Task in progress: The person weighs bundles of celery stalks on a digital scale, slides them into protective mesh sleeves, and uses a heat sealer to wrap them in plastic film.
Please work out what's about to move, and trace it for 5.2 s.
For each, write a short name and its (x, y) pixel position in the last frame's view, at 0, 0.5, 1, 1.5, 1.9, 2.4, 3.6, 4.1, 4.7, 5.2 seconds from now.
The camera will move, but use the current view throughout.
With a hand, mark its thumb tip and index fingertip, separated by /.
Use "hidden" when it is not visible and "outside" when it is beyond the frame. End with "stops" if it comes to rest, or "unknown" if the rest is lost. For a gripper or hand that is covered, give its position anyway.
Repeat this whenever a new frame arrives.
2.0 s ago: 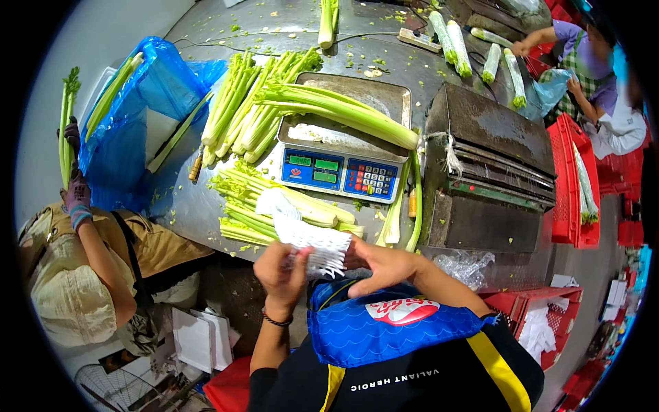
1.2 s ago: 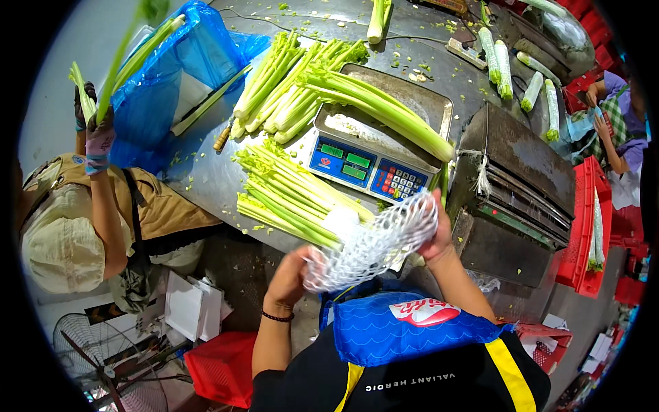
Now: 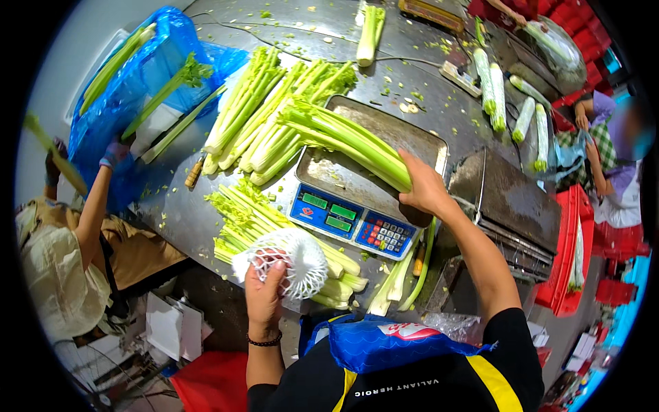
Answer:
celery bunch: (350, 142) (452, 157) (456, 233) (488, 248) (486, 289) (481, 285) (516, 294) (513, 258) (520, 201) (503, 195)
white foam mesh sleeve: (286, 263) (296, 253) (339, 264) (353, 253) (426, 262) (381, 221) (520, 297) (524, 266) (527, 205) (511, 201)
left hand: (281, 262)/(279, 256) (295, 251)/(294, 240) (360, 286)/(356, 259) (317, 269)/(329, 247) (459, 322)/(472, 291) (364, 230)/(377, 184) (518, 314)/(527, 278) (524, 281)/(528, 246) (529, 213)/(521, 213) (469, 237)/(464, 233)
right hand: (400, 196)/(402, 151) (444, 250)/(398, 201) (448, 288)/(408, 244) (428, 313)/(426, 248) (413, 259)/(442, 229) (511, 339)/(534, 277) (538, 317)/(541, 302) (582, 328)/(591, 310) (550, 235)/(557, 209) (535, 234)/(539, 206)

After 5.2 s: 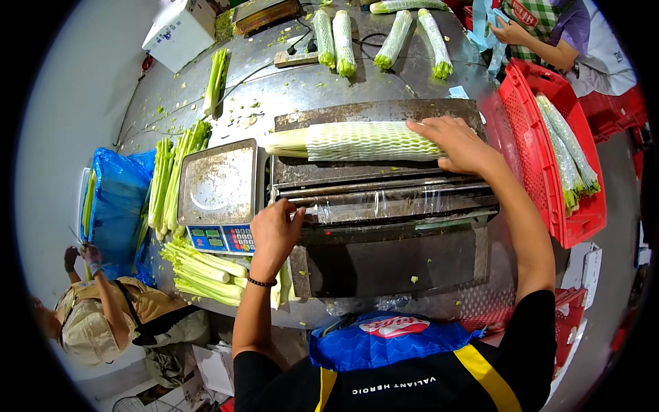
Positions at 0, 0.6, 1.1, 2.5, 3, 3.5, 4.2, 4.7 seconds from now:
celery bunch: (355, 141) (370, 152) (378, 146) (377, 151) (380, 218) (394, 257) (398, 287) (512, 155)
white foam mesh sleeve: (371, 141) (383, 152) (396, 146) (387, 152) (395, 219) (403, 260) (418, 306) (513, 161)
clear plastic film: (376, 206) (383, 207) (380, 199) (385, 170) (389, 215) (392, 259) (406, 297) (513, 157)
left hand: (300, 212)/(291, 211) (287, 175)/(285, 143) (320, 194)/(313, 198) (348, 178)/(352, 133) (361, 253)/(355, 184) (361, 285)/(374, 227) (401, 310)/(441, 295) (397, 293)/(413, 273)
right hand: (443, 158)/(412, 123) (444, 160)/(435, 122) (447, 188)/(449, 178) (422, 170)/(400, 128) (456, 237)/(415, 201) (441, 272)/(414, 239) (440, 341)/(415, 308) (512, 190)/(523, 165)

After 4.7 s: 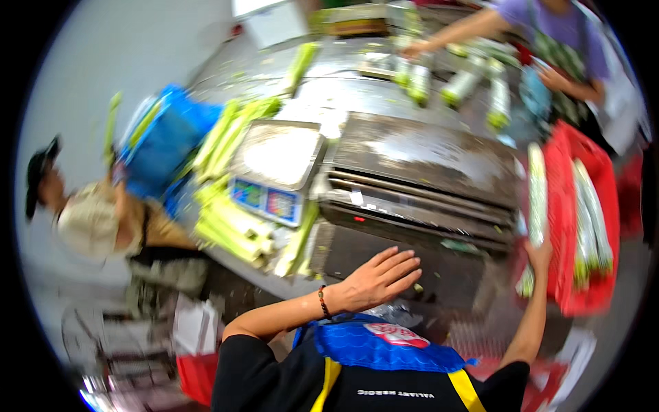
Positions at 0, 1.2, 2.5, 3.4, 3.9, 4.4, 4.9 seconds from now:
celery bunch: (536, 211) (505, 270) stops
celery bunch: hidden (221, 140) (240, 164) (242, 154) (244, 152) (250, 165) (259, 140)
single celery stalk: hidden hidden hidden (263, 168) (263, 165) (258, 173) (219, 205)
left hand: (399, 288)/(418, 272) (217, 172)/(204, 164) (250, 182)/(257, 177) (230, 222)/(234, 219) (250, 223)/(258, 222) (263, 176)/(271, 176) (230, 199)/(230, 197)
right hand: (529, 242)/(544, 222) (335, 272)/(332, 266) (250, 191)/(268, 179) (295, 130)/(300, 115) (294, 161)/(299, 145) (273, 184)/(284, 179) (268, 167)/(279, 161)

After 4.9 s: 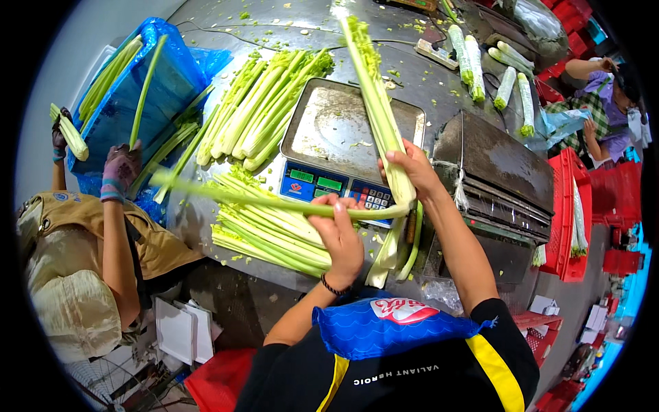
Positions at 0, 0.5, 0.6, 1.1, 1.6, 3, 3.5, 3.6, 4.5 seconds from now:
celery bunch: (379, 113) (334, 124) (337, 125) (352, 130) stops
single celery stalk: (283, 203) (300, 229) (273, 243) (382, 213) (415, 204) hidden (422, 220) stops
white foam mesh sleeve: hidden hidden hidden hidden hidden (553, 344) (409, 311) (373, 298) (339, 201)
left hand: (340, 203)/(332, 197) (343, 267)/(336, 245) (329, 271)/(325, 251) (385, 253)/(389, 235) (376, 282)/(384, 264) (454, 319)/(453, 309) (375, 343)/(368, 345) (354, 321)/(350, 324) (338, 224)/(338, 210)
right hand: (386, 154)/(382, 143) (385, 160)/(381, 124) (388, 160)/(384, 119) (376, 285)/(382, 262) (386, 250)/(398, 245) (544, 346)/(546, 340) (424, 335)/(433, 315) (390, 368)/(389, 328) (367, 203)/(344, 195)

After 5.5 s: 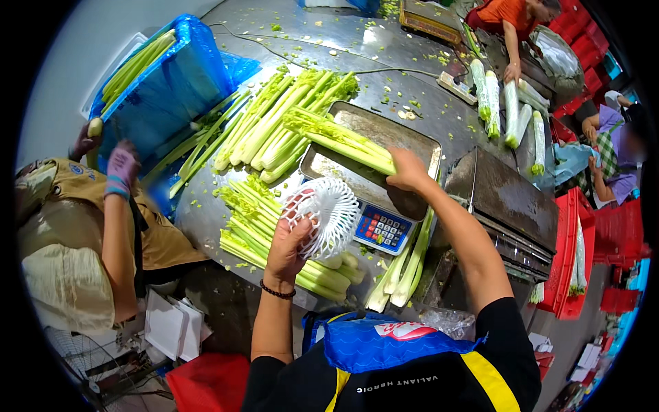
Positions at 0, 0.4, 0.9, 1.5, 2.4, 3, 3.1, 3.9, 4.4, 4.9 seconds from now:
celery bunch: (345, 141) (449, 194) (468, 294) (472, 288) (529, 290) (546, 246) (554, 239) (517, 207) (527, 212) (527, 212)
white foam mesh sleeve: (321, 216) (323, 222) (376, 236) (352, 211) (513, 278) (547, 245) (550, 239) (519, 209) (528, 214) (528, 214)
clear plastic film: hidden hidden hidden hidden hidden hidden hidden (507, 249) (504, 242) (547, 208)
left hand: (306, 222)/(307, 195) (305, 237)/(320, 203) (406, 306)/(420, 276) (344, 209)/(367, 178) (504, 282)/(504, 251) (547, 248)/(545, 214) (557, 236)/(551, 200) (494, 204)/(507, 185) (476, 229)/(468, 227) (525, 162)/(524, 170)
right hand: (388, 177)/(387, 146) (414, 253)/(392, 200) (423, 240)/(429, 210) (538, 328)/(548, 290) (556, 300)/(553, 273) (565, 258)/(597, 230) (540, 254)/(568, 218) (530, 225)/(535, 204) (524, 252)/(532, 243) (570, 218)/(572, 217)

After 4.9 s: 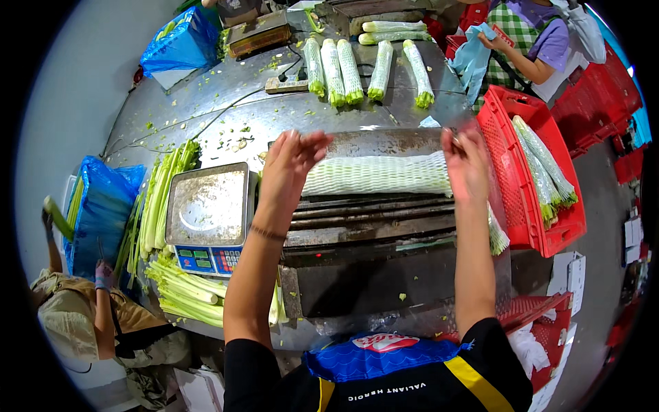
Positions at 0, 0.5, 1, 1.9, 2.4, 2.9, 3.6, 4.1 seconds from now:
celery bunch: (366, 175) (363, 185) (354, 213) (375, 276) (405, 305) (497, 161) (498, 194) hidden
white foam mesh sleeve: (373, 175) (376, 184) (366, 211) (385, 275) (418, 313) (500, 170) (499, 198) hidden
celery bunch: hidden hidden hidden hidden hidden hidden (138, 234) (151, 210)
clear plastic film: (381, 154) (389, 171) (366, 212) (378, 265) (413, 311) (498, 166) hidden hidden
left hand: (292, 130)/(302, 137) (333, 211)/(336, 174) (332, 245)/(341, 216) (340, 287)/(348, 256) (401, 308)/(422, 288) (449, 291)/(461, 278) (232, 323)/(223, 316) (166, 234)/(160, 240)
right hand: (461, 137)/(465, 133) (440, 143)/(455, 120) (419, 226)/(385, 200) (410, 278)/(380, 262) (438, 347)/(412, 296) (502, 196)/(513, 168) (498, 148)/(500, 135) (397, 289)/(392, 278)

